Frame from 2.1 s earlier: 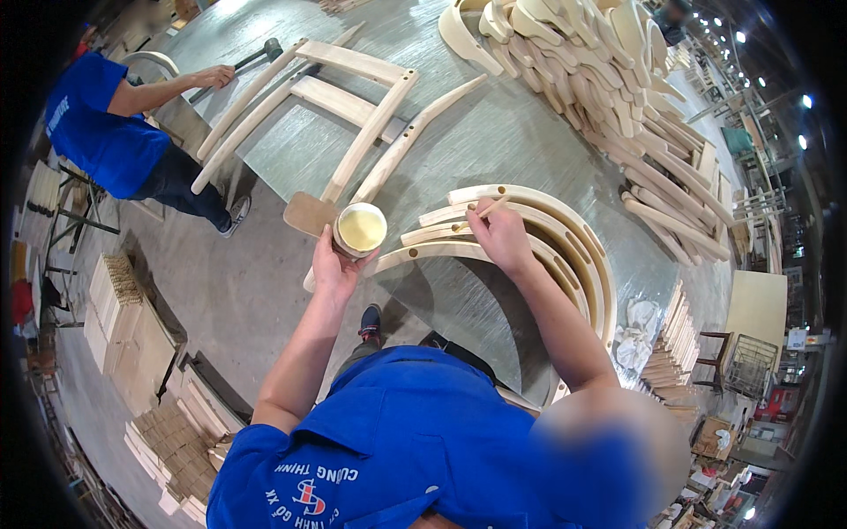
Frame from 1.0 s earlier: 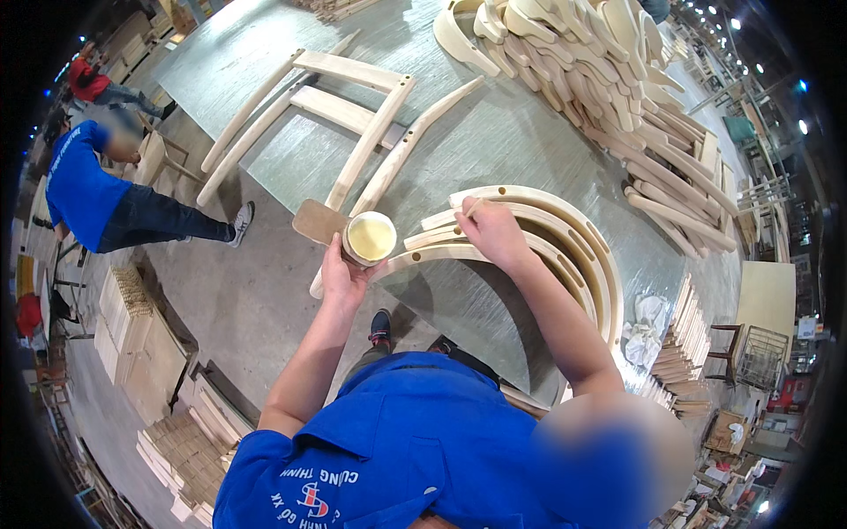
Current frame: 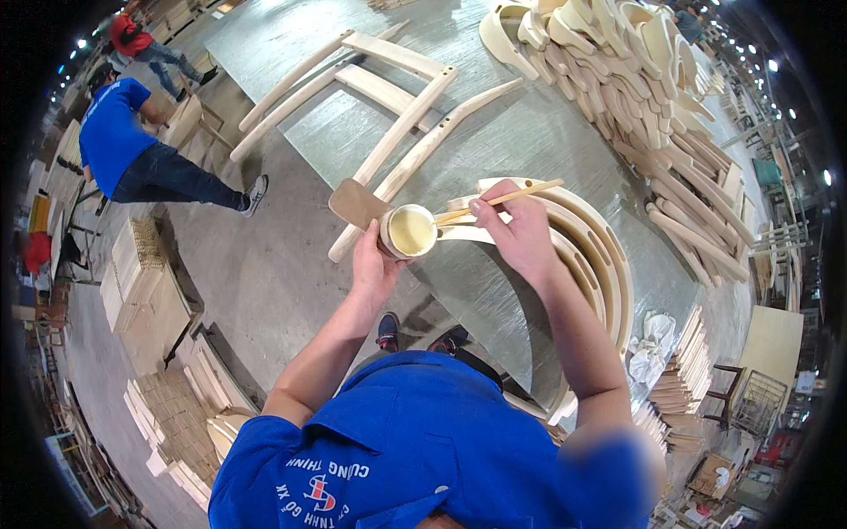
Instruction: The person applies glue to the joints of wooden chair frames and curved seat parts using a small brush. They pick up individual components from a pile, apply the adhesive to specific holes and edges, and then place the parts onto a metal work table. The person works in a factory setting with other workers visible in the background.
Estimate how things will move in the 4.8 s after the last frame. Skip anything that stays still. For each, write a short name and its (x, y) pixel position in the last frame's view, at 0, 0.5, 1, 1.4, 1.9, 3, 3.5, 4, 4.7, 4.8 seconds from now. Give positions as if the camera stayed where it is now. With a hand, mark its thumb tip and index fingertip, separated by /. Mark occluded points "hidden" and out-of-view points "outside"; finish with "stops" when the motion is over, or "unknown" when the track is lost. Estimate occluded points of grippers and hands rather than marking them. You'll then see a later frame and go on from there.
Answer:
glue cup with brown paddle base: (408, 231) (400, 227) (404, 223) (374, 235) (368, 235) (488, 288) (545, 344) (552, 350) (537, 350) (524, 350)
thin wooden glue brush: (500, 200) (477, 234) (515, 239) (471, 220) (464, 210) (567, 314) (611, 373) (616, 385) (625, 398) (618, 399)
left hand: (373, 222)/(391, 216) (365, 214)/(389, 210) (371, 211)/(393, 207) (343, 225)/(364, 220) (335, 227)/(358, 221) (460, 268)/(476, 262) (525, 325)/(543, 321) (533, 333)/(548, 329) (519, 333)/(535, 331) (505, 334)/(521, 332)
right hand: (475, 206)/(482, 208) (481, 231)/(481, 226) (502, 228)/(501, 235) (457, 221)/(468, 227) (450, 213)/(460, 219) (573, 310)/(569, 313) (604, 370)/(604, 371) (621, 383)/(619, 383) (628, 391)/(622, 396) (616, 392)/(614, 396)

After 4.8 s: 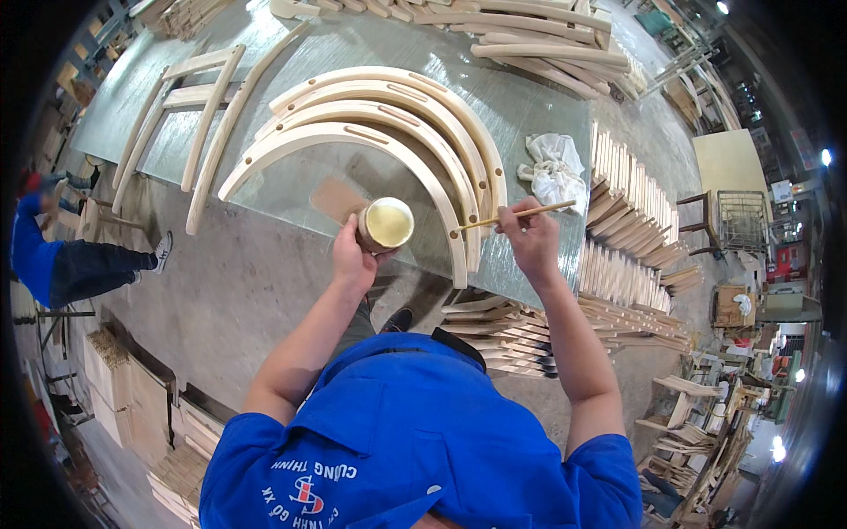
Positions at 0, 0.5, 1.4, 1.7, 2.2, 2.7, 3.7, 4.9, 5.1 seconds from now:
glue cup with brown paddle base: (385, 225) (368, 236) (403, 217) (429, 219) (430, 207) (414, 209) (387, 219) (426, 204) (428, 196)
thin wooden glue brush: (513, 217) (472, 219) (510, 230) (506, 215) (493, 221) (535, 211) (495, 194) (507, 189) (507, 195)
left hand: (351, 217)/(373, 209) (335, 231)/(358, 222) (373, 205)/(381, 199) (395, 202)/(406, 195) (395, 195)/(409, 188) (380, 198)/(392, 193) (353, 212)/(368, 205) (391, 189)/(405, 183) (393, 181)/(406, 177)
right hand: (503, 208)/(507, 216) (459, 224)/(471, 223) (518, 221)/(516, 228) (498, 207)/(499, 215) (507, 216)/(503, 220) (528, 202)/(531, 211) (481, 204)/(491, 204) (504, 181)/(505, 191) (522, 190)/(519, 195)

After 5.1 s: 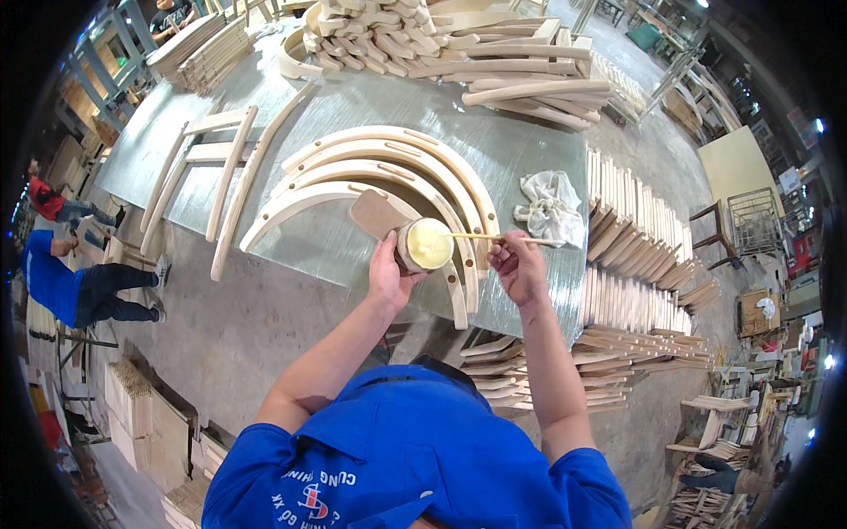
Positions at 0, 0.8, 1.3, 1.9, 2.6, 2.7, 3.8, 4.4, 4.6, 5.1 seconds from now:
glue cup with brown paddle base: (425, 245) (405, 247) (387, 250) (384, 248) (427, 231) (428, 231) (385, 248) (363, 258) (365, 258) (386, 225)
thin wooden glue brush: (496, 238) (500, 207) (487, 199) (481, 196) (494, 208) (501, 209) (511, 191) (498, 175) (498, 175) (506, 173)
left hand: (392, 234)/(405, 229) (374, 240)/(390, 233) (357, 244)/(376, 238) (355, 241)/(375, 235) (395, 219)/(416, 215) (396, 219)/(416, 214) (364, 242)/(383, 236) (339, 253)/(360, 247) (342, 254)/(362, 247) (355, 214)/(376, 209)
right hand: (509, 232)/(507, 237) (490, 208)/(503, 211) (479, 208)/(485, 209) (470, 210)/(479, 207) (490, 197)/(492, 208) (497, 198)/(499, 208) (504, 188)/(514, 191) (491, 181)/(499, 183) (491, 183)/(496, 184) (491, 170)/(497, 179)

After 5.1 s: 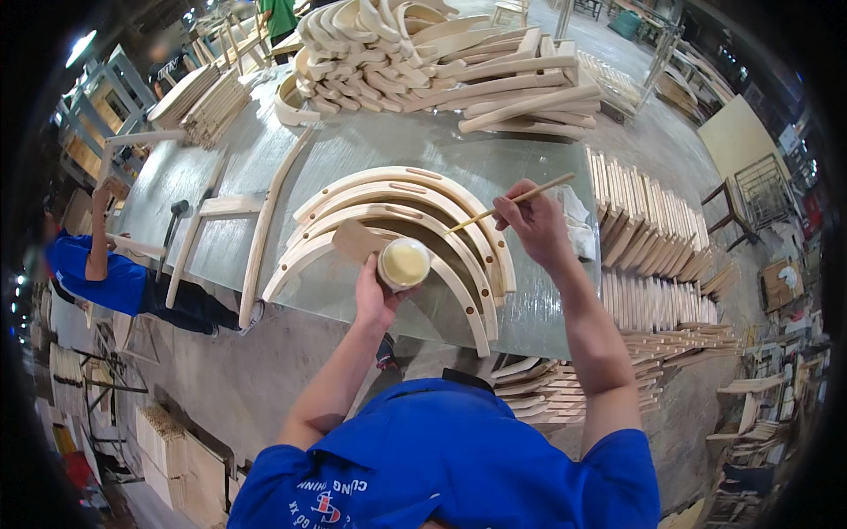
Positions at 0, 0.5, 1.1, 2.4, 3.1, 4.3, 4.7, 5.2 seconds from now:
glue cup with brown paddle base: (402, 264) (392, 213) (396, 179) (373, 190) (370, 190) (358, 191) (336, 183) (333, 179)
thin wooden glue brush: (510, 204) (442, 195) (457, 183) (440, 170) (441, 167) (459, 166) (441, 171) (451, 169)
left hand: (371, 257)/(391, 250) (363, 202)/(386, 201) (370, 171)/(390, 173) (349, 180)/(370, 182) (347, 177)/(365, 178) (336, 179)/(355, 178) (317, 173)/(340, 170) (312, 172)/(334, 165)
right hand: (494, 203)/(501, 210) (461, 186)/(461, 193) (466, 176)/(464, 186) (437, 166)/(443, 175) (435, 164)/(440, 167) (455, 166)/(459, 170) (436, 168)/(439, 174) (444, 175)/(444, 168)

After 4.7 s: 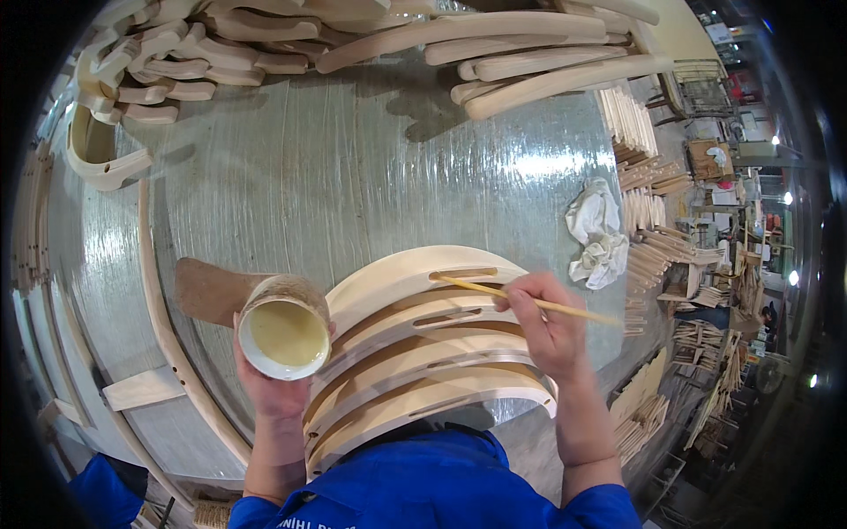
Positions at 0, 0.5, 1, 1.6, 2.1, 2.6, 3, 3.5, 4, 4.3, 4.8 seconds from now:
glue cup with brown paddle base: (283, 331) (274, 330) (292, 311) (396, 351) (427, 319) (335, 322) (325, 333) (318, 334) (324, 330) (323, 334) (328, 355)
thin wooden glue brush: (524, 299) (556, 312) (569, 295) (528, 351) (511, 326) (518, 307) (524, 306) (533, 319) (501, 337) (537, 336) (522, 346)
left hand: (234, 329)/(267, 295) (228, 340)/(253, 297) (244, 317)/(263, 282) (331, 355)/(351, 326) (374, 323)/(391, 299) (286, 337)/(313, 308) (278, 346)/(305, 318) (270, 347)/(296, 318) (272, 341)/(297, 313) (271, 345)/(296, 317) (276, 365)/(298, 335)
right hand: (514, 295)/(515, 297) (536, 312)/(538, 304) (554, 293)/(555, 294) (532, 342)/(523, 351) (530, 318)/(523, 326) (523, 299)/(519, 302) (527, 298)/(522, 302) (518, 318)/(516, 317) (493, 339)/(493, 338) (525, 335)/(525, 333) (503, 345)/(508, 345)

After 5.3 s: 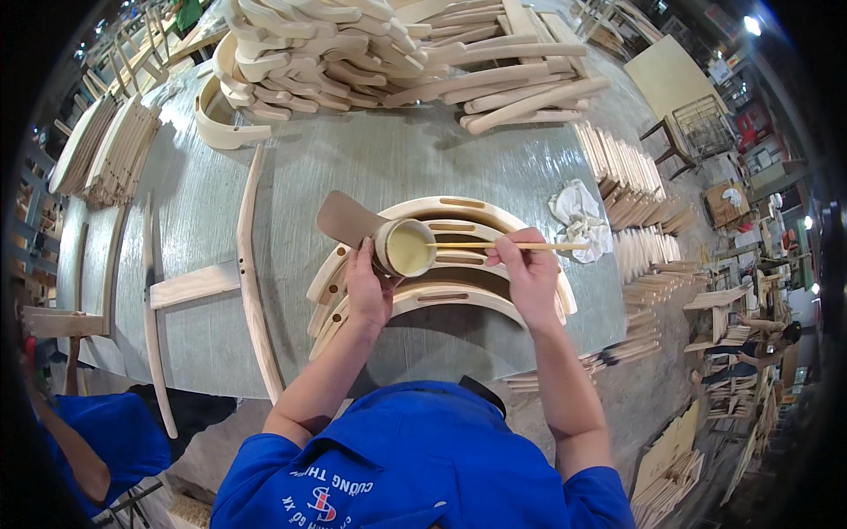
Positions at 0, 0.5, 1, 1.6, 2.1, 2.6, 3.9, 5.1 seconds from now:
glue cup with brown paddle base: (405, 247) (415, 252) (419, 249) (360, 255) (367, 250) (365, 247) (379, 248) (424, 284)
thin wooden glue brush: (508, 246) (497, 258) (500, 264) (525, 277) (518, 298) (512, 276) (510, 287) (492, 288)
left hand: (365, 241)/(374, 233) (376, 246)/(396, 235) (380, 241)/(395, 232) (324, 253)/(345, 242) (331, 246)/(352, 236) (330, 245)/(350, 234) (342, 243)/(357, 232) (385, 275)/(405, 264)
right hand: (501, 241)/(500, 244) (509, 258)/(510, 253) (519, 256)/(516, 265) (519, 270)/(516, 271) (506, 284)/(507, 282) (500, 270)/(499, 273) (502, 281)/(507, 281) (507, 280)/(506, 290)

